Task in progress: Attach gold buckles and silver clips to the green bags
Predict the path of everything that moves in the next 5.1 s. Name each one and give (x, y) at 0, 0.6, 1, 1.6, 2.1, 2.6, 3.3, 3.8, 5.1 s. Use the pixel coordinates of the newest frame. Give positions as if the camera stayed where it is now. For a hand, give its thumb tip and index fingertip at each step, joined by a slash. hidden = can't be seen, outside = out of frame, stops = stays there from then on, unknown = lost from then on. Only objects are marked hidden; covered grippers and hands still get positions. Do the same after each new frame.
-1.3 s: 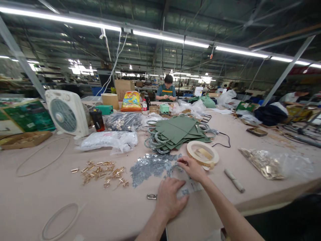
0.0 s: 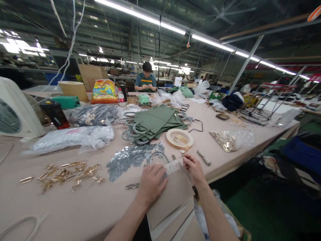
small silver clip plate: (183, 157) (180, 164) (179, 163) (178, 166) (177, 167) (176, 166) (178, 168) (177, 168) hidden
left hand: (166, 179)/(168, 171) (180, 169)/(177, 167) (178, 169)/(177, 168) (181, 171)/(177, 167) (181, 171)/(176, 167) (179, 172)/(176, 167) (181, 172)/(178, 168) (180, 176)/(176, 168) unknown
right hand: (184, 157)/(184, 156) (183, 161)/(182, 160) (181, 162)/(179, 162) (180, 164)/(179, 165) (178, 166)/(177, 166) (176, 166)/(177, 165) (178, 167)/(177, 166) (179, 155)/(178, 155) (156, 153)/(156, 151)

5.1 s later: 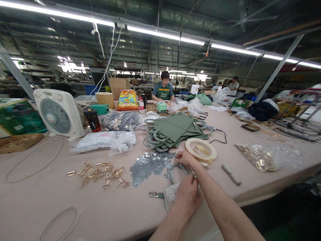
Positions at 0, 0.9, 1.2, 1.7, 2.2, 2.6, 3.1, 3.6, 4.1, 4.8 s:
bag panel with beige backing and gray-green handle: hidden (194, 214) (192, 214) (192, 215) (190, 223) (190, 221) (192, 222) (193, 220) (194, 213) (196, 214)
small silver clip plate: hidden hidden hidden hidden (160, 166) (170, 167) (168, 194) (172, 195) hidden hidden
gray wrapped cylindrical pressing tool: (231, 175) (231, 175) (231, 175) (231, 175) (231, 175) (231, 175) (231, 175) (231, 175) (228, 173) (214, 173)
right hand: (176, 162)/(176, 159) (180, 153)/(177, 152) (170, 165)/(168, 165) (166, 166)/(165, 165) (159, 168)/(161, 167) (171, 169)/(170, 167) (171, 194)/(169, 193) (179, 188)/(179, 184) (223, 170)/(228, 166) (221, 162)/(215, 165)

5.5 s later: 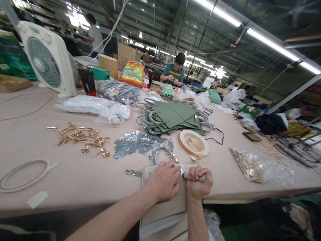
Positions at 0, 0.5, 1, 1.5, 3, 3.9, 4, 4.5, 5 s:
gray wrapped cylindrical pressing tool: (194, 177) (191, 173) (187, 166) (187, 160) (192, 180) (189, 179) (188, 175) (177, 174) (172, 169)
left hand: (181, 184)/(182, 174) (182, 185)/(181, 175) (182, 184)/(181, 169) (183, 186)/(181, 168) (181, 186)/(181, 168) (165, 178)/(169, 173) (165, 177)/(168, 172) (165, 176)/(167, 172) (164, 177)/(165, 174)
right hand: (209, 170)/(201, 177) (202, 166)/(195, 173) (189, 155)/(185, 165) (191, 145)/(188, 152) (208, 170)/(201, 178) (201, 167)/(194, 173) (199, 162)/(193, 168) (191, 162)/(185, 171) (181, 157)/(175, 167)

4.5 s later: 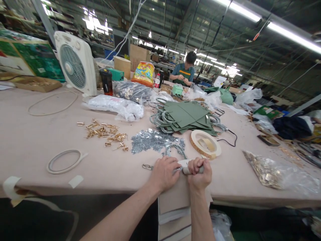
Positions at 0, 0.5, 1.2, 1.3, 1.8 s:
gray wrapped cylindrical pressing tool: (193, 170) (189, 166) (188, 158) (187, 156) (188, 161)
right hand: (207, 160)/(200, 168) (197, 155)/(191, 163) (192, 143)/(189, 151) (188, 141)/(186, 149) (194, 149)/(190, 158)

